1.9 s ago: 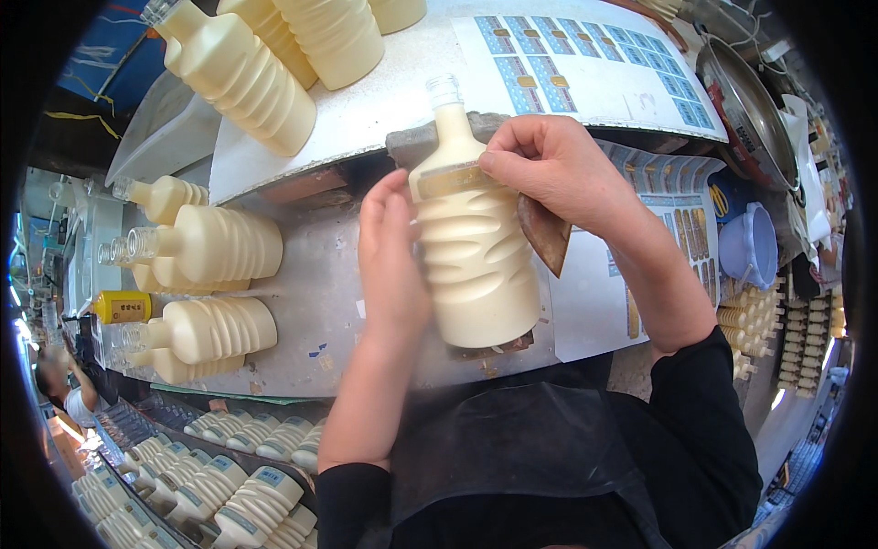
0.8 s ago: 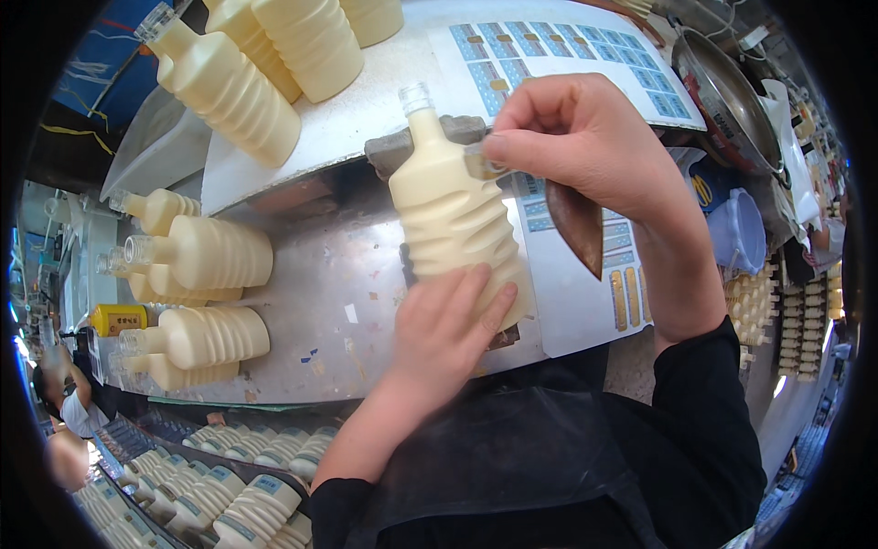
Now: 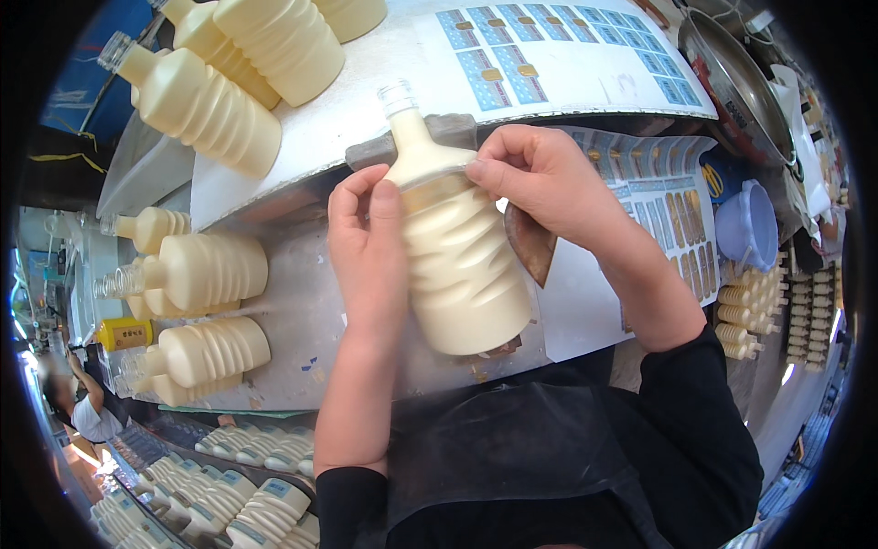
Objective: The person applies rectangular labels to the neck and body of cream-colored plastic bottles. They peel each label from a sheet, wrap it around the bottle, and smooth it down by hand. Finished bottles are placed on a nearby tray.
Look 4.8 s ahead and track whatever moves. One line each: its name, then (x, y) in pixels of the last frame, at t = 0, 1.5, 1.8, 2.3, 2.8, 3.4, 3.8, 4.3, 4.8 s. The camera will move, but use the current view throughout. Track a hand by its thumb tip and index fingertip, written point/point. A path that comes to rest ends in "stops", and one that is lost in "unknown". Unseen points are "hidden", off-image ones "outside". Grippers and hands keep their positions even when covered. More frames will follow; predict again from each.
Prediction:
gold strip label: (435, 188) hidden (483, 138) (428, 188) stops
brown flat scraper: (530, 244) (754, 103) (619, 213) (515, 253) (516, 248) (517, 249) (520, 246) (505, 261) (505, 252)
left hand: (394, 181)/(384, 173) (413, 230)/(358, 186) (390, 223)/(344, 181) (399, 179)/(389, 172) (404, 187)/(380, 168) (414, 186)/(385, 171) (414, 184)/(385, 169) (409, 186)/(387, 169) (416, 187)/(387, 171)
right hand: (469, 166)/(479, 179) (729, 54)/(740, 65) (529, 102)/(540, 125) (465, 171)/(477, 182) (454, 176)/(466, 160) (458, 167)/(461, 156) (460, 169)/(460, 160) (443, 178)/(470, 160) (442, 172)/(471, 163)

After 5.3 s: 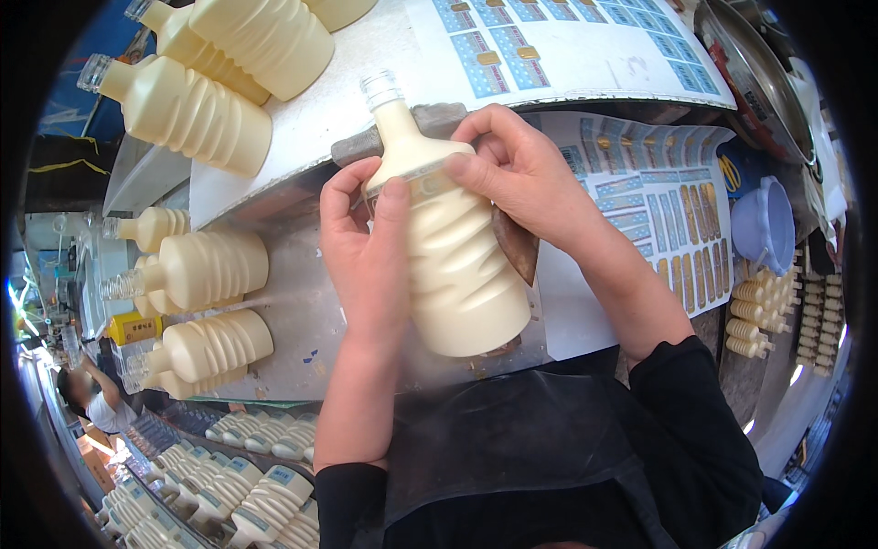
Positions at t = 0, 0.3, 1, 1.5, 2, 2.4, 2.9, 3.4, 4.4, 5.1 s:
brown flat scraper: (516, 247) (517, 246) (521, 241) (505, 135) (518, 234) (512, 237) (503, 250) (509, 246) (490, 168) (518, 237)
left hand: (398, 180)/(378, 164) (397, 179)/(378, 164) (397, 179)/(377, 163) (395, 180)/(378, 164) (400, 170)/(385, 153) (419, 174)/(384, 154) (407, 173)/(381, 150) (432, 172)/(378, 150) (365, 183)/(386, 166) (357, 191)/(381, 164)
right hand: (444, 166)/(460, 154) (448, 160)/(459, 150) (463, 153)/(456, 146) (497, 156)/(496, 130) (462, 145)/(457, 159) (443, 157)/(440, 165) (441, 161)/(447, 164) (445, 160)/(446, 165) (507, 145)/(501, 122) (466, 147)/(452, 144)

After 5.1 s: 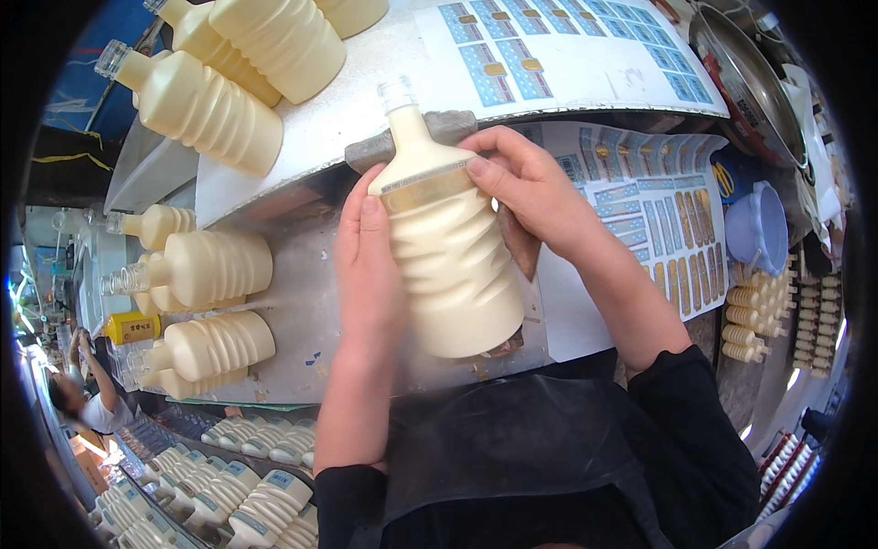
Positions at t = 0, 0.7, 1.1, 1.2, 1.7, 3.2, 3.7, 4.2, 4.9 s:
brown flat scraper: (520, 240) (513, 247) (512, 247) (518, 245) (524, 246) (524, 260) (510, 238) (508, 238) (517, 241)
left hand: (366, 194)/(388, 170) (381, 181)/(390, 172) (372, 184)/(390, 172) (360, 188)/(386, 171) (337, 196)/(389, 175) (429, 230)/(387, 180) (373, 186)/(399, 176) (363, 190)/(398, 180) (359, 184)/(394, 173)
right hand: (471, 153)/(457, 151) (460, 160)/(451, 164) (451, 169)/(457, 171) (455, 163)/(458, 158) (463, 172)/(466, 157) (486, 175)/(468, 160) (459, 157)/(449, 159) (459, 157)/(447, 160) (463, 163)/(454, 159)

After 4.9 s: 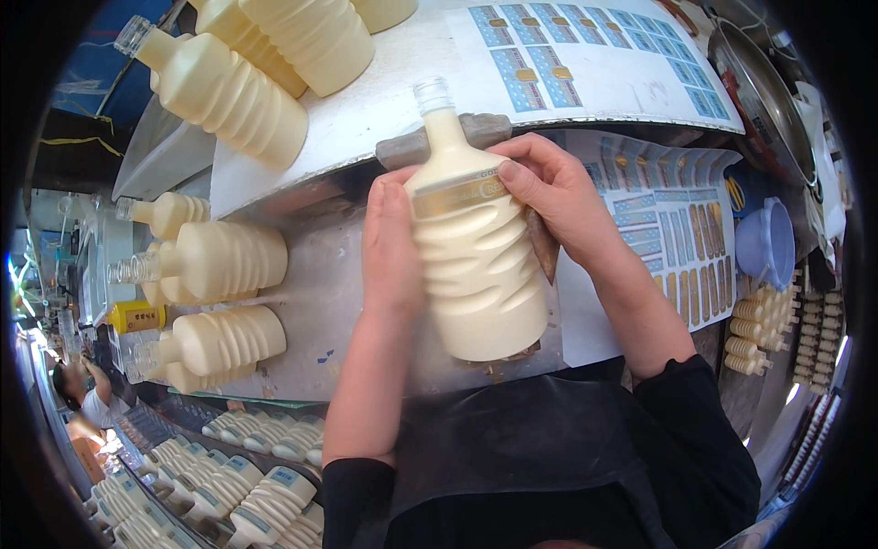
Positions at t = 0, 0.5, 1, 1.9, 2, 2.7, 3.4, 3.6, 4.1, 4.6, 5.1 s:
cream ribbed bottle: (473, 251) (478, 252) (481, 251) (480, 251) (480, 251) (486, 249) (491, 235) (495, 237) (482, 252) (475, 249) (473, 247)
gold strip label: (460, 194) (465, 193) (466, 190) (458, 193) (461, 192) (477, 187) (475, 174) (472, 171) (466, 189) (457, 192) (452, 190)
brown flat scraper: (543, 246) (544, 243) (545, 240) (520, 241) (525, 241) (522, 170) (476, 168) (463, 168) (530, 134) (500, 129) (498, 136)
left hand: (389, 180)/(422, 171) (404, 181)/(424, 173) (420, 187)/(424, 174) (401, 180)/(420, 168) (405, 179)/(422, 168) (439, 182)/(436, 163) (411, 185)/(434, 170) (405, 181)/(437, 171) (433, 210)/(411, 175) (494, 271)/(424, 198) (485, 282)/(420, 213)
right hand: (495, 166)/(484, 161) (496, 164)/(485, 160) (498, 166)/(487, 160) (474, 163)/(496, 149) (484, 155)/(498, 144) (529, 173)/(523, 138) (461, 246)/(435, 240) (480, 177)/(468, 152) (537, 139)/(542, 99) (506, 128)/(512, 90) (518, 125)/(508, 85)

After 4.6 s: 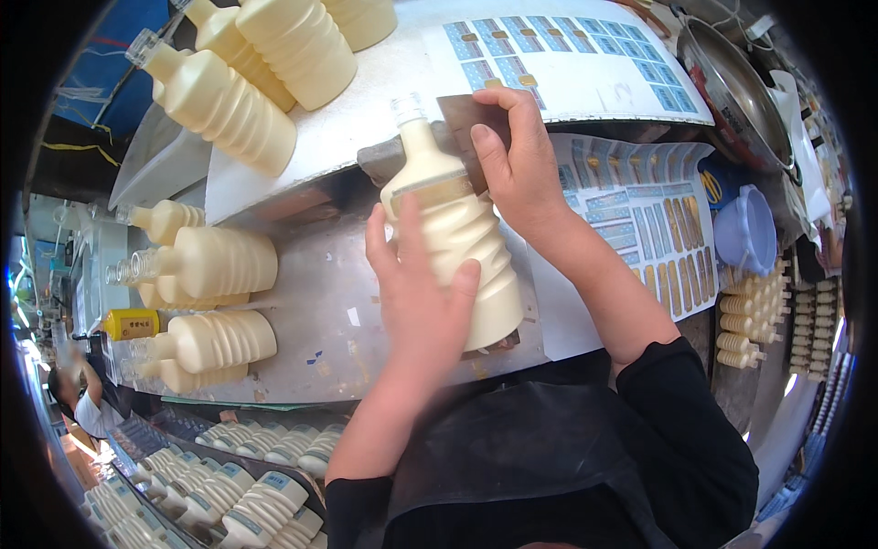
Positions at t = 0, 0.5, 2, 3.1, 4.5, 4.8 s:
cream ribbed bottle: (450, 244) (449, 244) (454, 243) (457, 262) (453, 242) (451, 240)
brown flat scraper: (469, 133) (467, 139) (474, 129) (380, 130) hidden (555, 317)
blue label with gold emblem: (520, 77) (520, 77) (520, 77) (520, 77) (534, 88) (519, 157)
left hand: (469, 265)/(401, 198) (461, 275)/(400, 215) (482, 265)/(385, 192) (495, 259)/(413, 203) (466, 316)/(393, 253) (469, 339)/(399, 266)
right hand: (475, 132)/(479, 96) (485, 127)/(476, 92) (486, 129)/(478, 93) (400, 143)/(388, 113) (547, 128)/(541, 115) (522, 265)/(512, 255)

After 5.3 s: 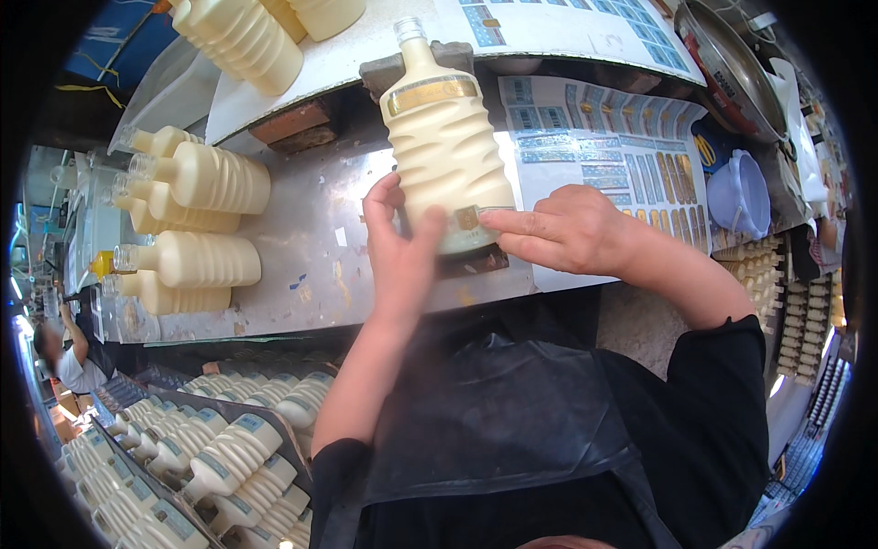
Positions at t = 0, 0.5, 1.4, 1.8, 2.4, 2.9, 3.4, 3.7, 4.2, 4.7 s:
brown flat scraper: (550, 251) (552, 272) (533, 276) (534, 271) (539, 271) (531, 279) (533, 280) (534, 279) (546, 276) (547, 258)
blue label with gold emblem: (462, 228) (466, 229) (463, 228) (463, 228) (463, 227) (464, 225) (463, 226) (464, 226) (465, 224) (478, 219)
left hand: (437, 209)/(397, 177) (406, 213)/(391, 180) (434, 214)/(398, 182) (422, 213)/(398, 178) (411, 226)/(397, 186) (427, 225)/(397, 186) (428, 225)/(396, 185) (427, 225)/(396, 184) (464, 249)/(402, 188) (477, 245)/(412, 186)
right hand: (526, 240)/(511, 236) (521, 212)/(509, 181) (490, 211)/(484, 191) (494, 206)/(486, 188) (505, 203)/(488, 184) (496, 209)/(486, 184) (497, 208)/(485, 183) (498, 209)/(487, 183) (522, 193)/(499, 179) (519, 189)/(499, 183)

